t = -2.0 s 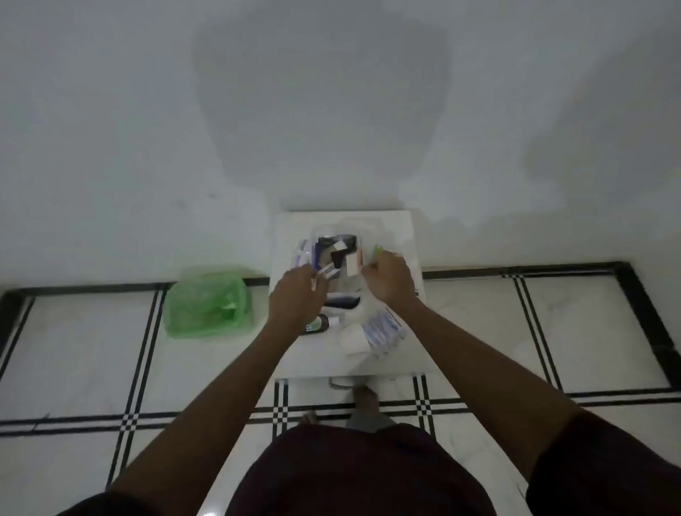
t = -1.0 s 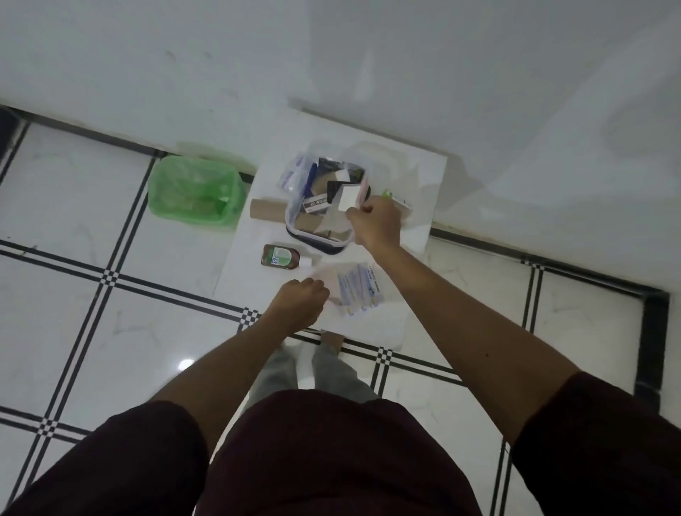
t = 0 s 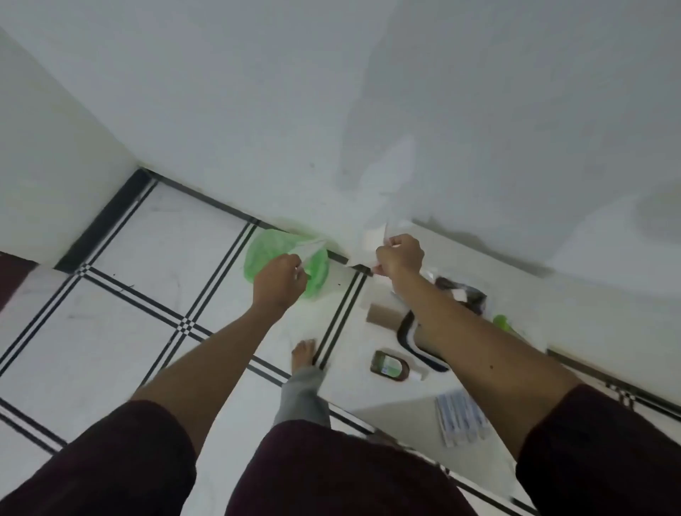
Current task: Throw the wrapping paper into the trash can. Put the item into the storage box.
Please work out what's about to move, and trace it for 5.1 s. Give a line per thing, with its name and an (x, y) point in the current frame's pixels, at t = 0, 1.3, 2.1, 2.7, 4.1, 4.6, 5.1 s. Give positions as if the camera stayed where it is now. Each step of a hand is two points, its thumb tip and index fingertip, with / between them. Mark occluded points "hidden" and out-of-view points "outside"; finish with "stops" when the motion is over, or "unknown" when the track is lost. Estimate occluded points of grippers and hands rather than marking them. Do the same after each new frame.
pale wrapping paper: (308, 251) (303, 268) (307, 272) stops
white and pink wrapper: (373, 238) hidden (291, 278) stops
small brown bottle: (393, 367) (393, 367) (393, 367) (401, 371) (478, 320) (495, 322) (495, 322)
green cotton swab pack: (505, 326) (505, 326) (505, 326) (501, 331) (456, 285) (463, 293) (463, 293)
blue and white plaster strips: (462, 417) (462, 417) (462, 417) (462, 417) (462, 417) (462, 417) (459, 402)
left hand: (297, 272)/(293, 279) (290, 262)/(289, 256) (427, 344)/(428, 328) (385, 388)/(394, 362) (440, 332)/(448, 324) (452, 311)/(450, 305) (376, 335)/(384, 313)
right hand: (385, 257)/(385, 247) (327, 270)/(328, 267) (503, 360)/(506, 339) (508, 358)/(515, 324) (468, 309)/(467, 297) (505, 333)/(513, 325) (442, 411)/(476, 403)

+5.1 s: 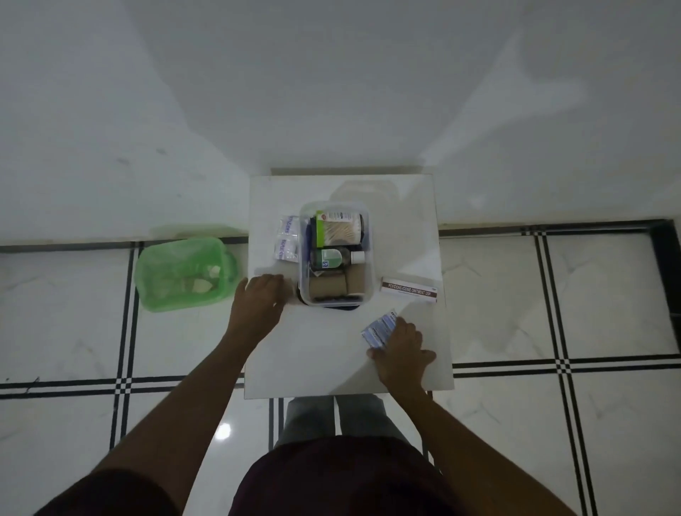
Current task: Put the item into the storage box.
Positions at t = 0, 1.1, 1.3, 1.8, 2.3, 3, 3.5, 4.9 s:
green cotton swab pack: (338, 229) (338, 229) (338, 229) (338, 229) (338, 229) (338, 229) (338, 229) (311, 236)
tan bandage roll: (285, 288) (329, 286) (326, 284) (326, 284) (326, 284) (326, 284) (326, 284) (306, 284)
blue and white plaster strips: (380, 331) (343, 263) (336, 265) (332, 261) (332, 261) (332, 261) (332, 261) (311, 272)
long white and red ointment box: (409, 288) (409, 288) (409, 288) (401, 284) (394, 280) (330, 251) (325, 255) (308, 262)
white and blue sachet: (287, 238) (287, 238) (287, 238) (287, 238) (287, 231) (266, 234) (266, 263) (317, 297)
clear plastic storage box: (336, 255) (336, 255) (336, 255) (336, 255) (336, 255) (336, 255) (336, 255) (311, 263)
black first aid lid: (339, 307) (339, 307) (339, 307) (339, 307) (339, 307) (339, 307) (339, 307) (355, 262)
left hand: (278, 311)/(277, 285) (315, 300)/(318, 295) (301, 297)/(301, 293) (279, 248)/(270, 245) (296, 248)/(271, 242) (267, 239)/(261, 245) (292, 256)/(286, 256) (278, 282)/(290, 272)
right hand: (368, 347)/(397, 323) (346, 278)/(348, 275) (345, 275)/(348, 278) (391, 269)/(389, 252) (400, 289)/(396, 271) (341, 263)/(335, 246) (354, 257)/(349, 246) (353, 284)/(369, 295)

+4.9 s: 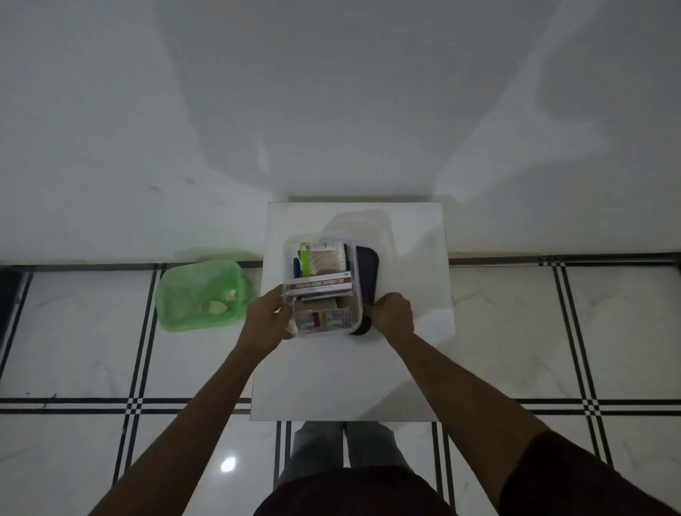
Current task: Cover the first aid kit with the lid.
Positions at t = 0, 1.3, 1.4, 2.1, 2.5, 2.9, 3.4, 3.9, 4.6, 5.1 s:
clear plastic storage box: (321, 284) (346, 284) (346, 284) hidden hidden hidden hidden hidden hidden hidden
black first aid lid: (365, 285) (349, 278) (346, 280) (340, 277) (342, 279) stops
left hand: (288, 302)/(300, 293) (313, 287)/(315, 290) (314, 294)/(314, 296) (308, 316)/(303, 313) (310, 319)/(307, 318) (310, 319)/(306, 316) (307, 270)/(307, 277) (306, 262)/(296, 247) (324, 252)/(317, 228) (329, 264)/(318, 236)
right hand: (362, 307)/(378, 318) (333, 289)/(335, 288) (371, 284)/(377, 274) (374, 317)/(375, 318) (374, 320)/(377, 317) (370, 319)/(374, 316) (377, 282)/(378, 287) (365, 267)/(384, 234) (351, 251)/(374, 230) (352, 274)/(371, 239)

